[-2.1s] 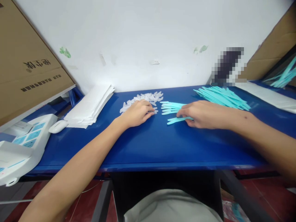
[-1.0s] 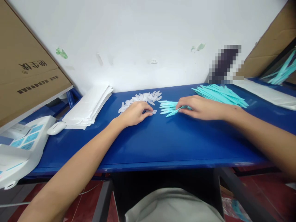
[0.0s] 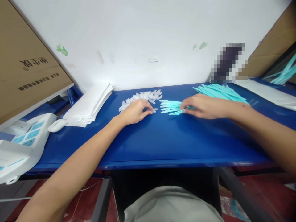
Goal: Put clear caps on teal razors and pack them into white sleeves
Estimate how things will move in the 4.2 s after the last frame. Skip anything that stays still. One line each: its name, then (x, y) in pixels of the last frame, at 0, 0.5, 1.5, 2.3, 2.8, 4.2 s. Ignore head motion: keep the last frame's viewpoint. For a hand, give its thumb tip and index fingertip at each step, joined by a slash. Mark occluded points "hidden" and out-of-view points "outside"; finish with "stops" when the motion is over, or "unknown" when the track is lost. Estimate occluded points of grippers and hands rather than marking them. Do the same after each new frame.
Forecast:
teal razor: (179, 111) (180, 109) (180, 115) (176, 113) (175, 114) (170, 111)
clear razor cap: (154, 111) (154, 112) (156, 112) (159, 116) (157, 114) (151, 118)
left hand: (152, 112)/(153, 113) (153, 113)/(154, 113) (153, 114)/(156, 113) (157, 118)/(159, 116) (157, 114)/(159, 115) (150, 110)/(153, 109)
right hand: (185, 112)/(181, 114) (183, 110)/(185, 113) (182, 118)/(185, 121) (177, 116)/(174, 114) (176, 116)/(173, 116) (173, 112)/(171, 113)

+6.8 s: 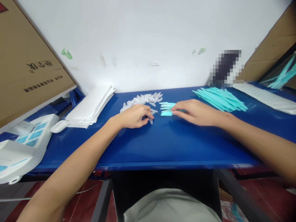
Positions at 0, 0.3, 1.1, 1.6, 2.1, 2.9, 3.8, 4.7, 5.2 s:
teal razor: (168, 113) (167, 115) (166, 117) (166, 118) (166, 118) (167, 118) (166, 109) (172, 107) hidden
clear razor cap: (151, 121) (155, 120) (157, 119) (157, 120) (156, 121) (159, 119) (160, 110) hidden hidden
left hand: (148, 120)/(153, 123) (153, 120)/(152, 121) (157, 120)/(155, 123) (156, 118)/(156, 121) (152, 116)/(153, 119) (158, 121)/(159, 121) (164, 109)/(161, 107) (151, 110)/(151, 109) (154, 110)/(154, 111)
right hand: (173, 114)/(172, 116) (172, 114)/(170, 115) (171, 116)/(168, 116) (171, 116)/(169, 118) (172, 116)/(175, 120) (172, 115)/(177, 120) (172, 112)/(169, 111) (176, 105)/(173, 105) (175, 104)/(174, 104)

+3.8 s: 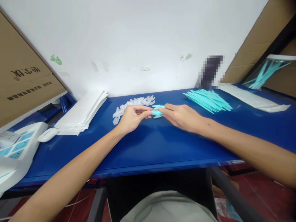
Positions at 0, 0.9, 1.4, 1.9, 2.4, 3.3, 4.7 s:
teal razor: (158, 112) (164, 109) hidden hidden hidden hidden hidden
teal razor: hidden hidden hidden hidden (195, 98) (168, 108) (163, 108)
clear razor cap: hidden (147, 114) (147, 114) (146, 116) (146, 117) (148, 123) (150, 123)
left hand: (155, 113)/(153, 110) (144, 113)/(145, 112) (147, 114)/(147, 114) (145, 116)/(145, 117) (145, 117)/(144, 118) (148, 125)/(148, 123) (147, 122)/(151, 123)
right hand: (164, 115)/(161, 114) (168, 107)/(165, 108) (167, 107)/(166, 107) (196, 94)/(201, 94) (195, 101)/(200, 101) (167, 110)/(168, 113) (165, 111)/(162, 112)

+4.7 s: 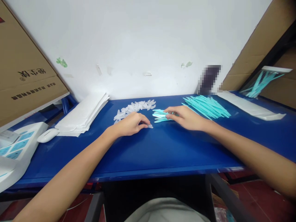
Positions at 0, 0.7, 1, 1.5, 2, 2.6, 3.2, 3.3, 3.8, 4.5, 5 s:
clear razor cap: (150, 126) (149, 124) (148, 126) (146, 129) (150, 129) (151, 129) (153, 129) (153, 126) (150, 133) (151, 134) (152, 129)
left hand: (148, 126)/(151, 127) (145, 124)/(150, 125) (147, 127)/(150, 126) (144, 130)/(151, 125) (151, 131)/(153, 122) (153, 131)/(149, 128) (153, 132)/(143, 129) (152, 129)/(142, 127) (150, 123)/(147, 124) (149, 133)/(149, 129) (150, 130)/(149, 132)

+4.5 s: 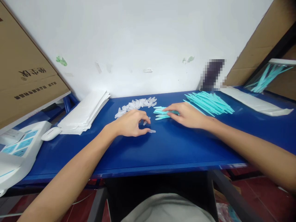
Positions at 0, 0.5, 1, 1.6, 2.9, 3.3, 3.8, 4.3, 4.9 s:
teal razor: (164, 109) (164, 110) (164, 118) (163, 122) (163, 116) (165, 118) (166, 107) hidden hidden
clear razor cap: (152, 131) (153, 127) (153, 124) (154, 123) (154, 115) (154, 117) hidden hidden hidden
left hand: (150, 131)/(150, 126) (151, 127)/(150, 129) (150, 125)/(150, 127) (151, 124)/(154, 122) (153, 117)/(152, 116) (153, 119)/(155, 118) (146, 109)/(147, 105) (142, 112)/(143, 108) (144, 116)/(145, 114)
right hand: (169, 113)/(162, 112) (168, 115)/(162, 114) (168, 118)/(161, 117) (168, 123)/(159, 123) (167, 116)/(159, 115) (166, 122)/(159, 119) (170, 108)/(162, 106) (171, 106)/(166, 103) (193, 103)/(198, 104)

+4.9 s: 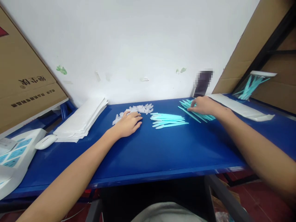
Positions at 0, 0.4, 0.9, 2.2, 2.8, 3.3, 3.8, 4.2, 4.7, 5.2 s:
teal razor: (189, 109) (189, 108) (171, 106) (168, 110) (166, 112) (164, 113) (165, 114) (164, 115) (159, 123) (161, 124)
clear razor cap: hidden hidden hidden (142, 125) (141, 126) (141, 126) (146, 124) (145, 127) (147, 129) (147, 129)
left hand: (141, 122)/(143, 120) (143, 122)/(145, 119) (133, 120)/(143, 113) (138, 127)/(144, 125) (139, 126)/(145, 119) (138, 124)/(139, 125) (141, 123)/(143, 125) (141, 126)/(141, 127) (145, 130)/(145, 128) (145, 130)/(146, 128)
right hand: (188, 110)/(192, 110) (190, 110)/(193, 112) (171, 110)/(173, 112) (167, 111)/(168, 116) (166, 114)/(166, 117) (166, 115)/(164, 112) (165, 116)/(163, 116) (165, 117)/(163, 115) (164, 124)/(160, 122) (165, 124)/(161, 123)

